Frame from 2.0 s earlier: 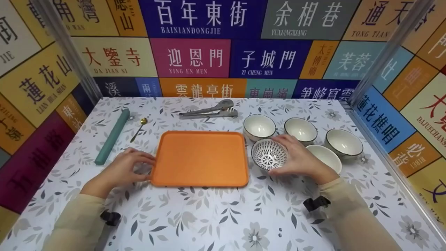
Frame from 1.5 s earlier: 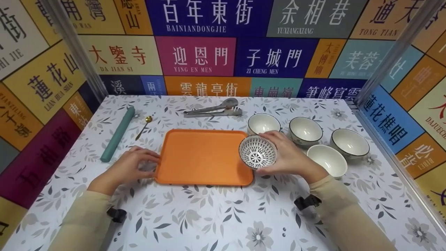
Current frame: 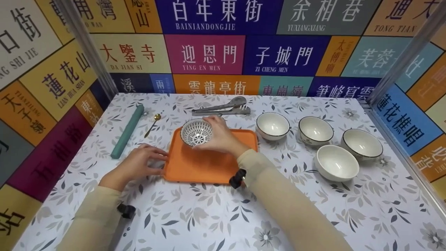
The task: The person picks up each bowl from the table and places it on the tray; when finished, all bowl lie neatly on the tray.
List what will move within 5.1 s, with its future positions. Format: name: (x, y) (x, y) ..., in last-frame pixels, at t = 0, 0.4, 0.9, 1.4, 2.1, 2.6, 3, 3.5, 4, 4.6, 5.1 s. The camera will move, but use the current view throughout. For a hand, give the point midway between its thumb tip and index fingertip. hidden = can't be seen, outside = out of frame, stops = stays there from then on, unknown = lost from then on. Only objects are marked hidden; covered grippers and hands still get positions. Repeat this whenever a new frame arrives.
black-and-white patterned bowl: (197, 133) (189, 130) (184, 130) stops
right hand: (203, 129) (195, 125) (190, 125) (195, 128) (232, 140) (255, 150) (272, 153) (299, 152) (325, 152) (338, 157) (340, 158)

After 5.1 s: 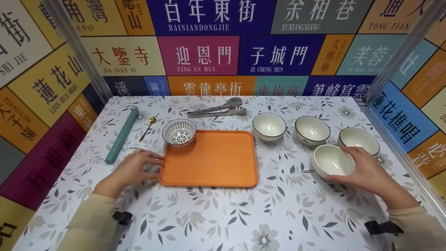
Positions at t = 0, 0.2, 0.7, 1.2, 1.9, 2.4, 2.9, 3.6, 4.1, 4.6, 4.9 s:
plain white bowl: (334, 162) (334, 162) (330, 165) (306, 163) (257, 163) (215, 163) (185, 166) (174, 165) stops
right hand: (337, 158) (337, 157) (333, 160) (309, 160) (261, 160) (221, 159) (192, 162) (181, 161) (183, 163) (210, 160) (227, 157)

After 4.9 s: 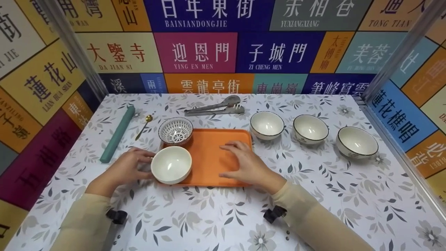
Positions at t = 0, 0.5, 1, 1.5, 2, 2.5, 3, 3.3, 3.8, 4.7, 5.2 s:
white bowl with dark rim: (267, 125) (267, 125) (267, 125) (266, 126) (266, 125) (266, 125) (267, 125) (260, 130) (238, 141) (208, 146) (208, 146)
right hand: (224, 157) (246, 146) (261, 129) (267, 121) (268, 119) (270, 120) (270, 121) (263, 126) (242, 138) (211, 141) (214, 138)

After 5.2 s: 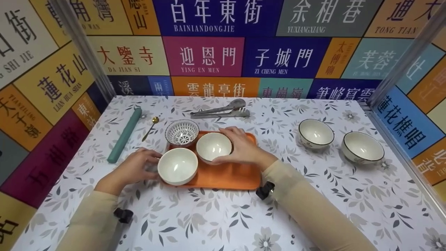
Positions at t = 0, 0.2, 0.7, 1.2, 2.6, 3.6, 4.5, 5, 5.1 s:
white bowl with dark rim: (316, 134) (316, 134) (316, 134) (316, 134) (314, 133) (285, 147) (249, 167) stops
right hand: (220, 140) (228, 135) (264, 137) (294, 128) (318, 129) (288, 143) (252, 165) stops

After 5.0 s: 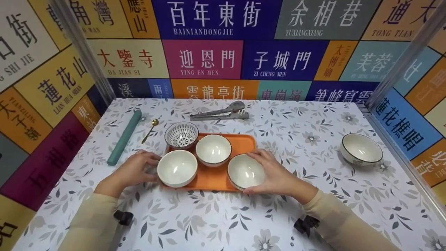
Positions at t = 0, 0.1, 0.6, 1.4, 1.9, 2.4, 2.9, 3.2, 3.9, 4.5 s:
white bowl with dark rim: (361, 149) (361, 149) (361, 149) (361, 149) (361, 149) (361, 149) (361, 148) (361, 149) (348, 149) (310, 148)
right hand: (250, 169) (250, 169) (263, 159) (305, 146) (327, 140) (348, 138) (359, 141) (364, 143) (350, 143) (312, 143)

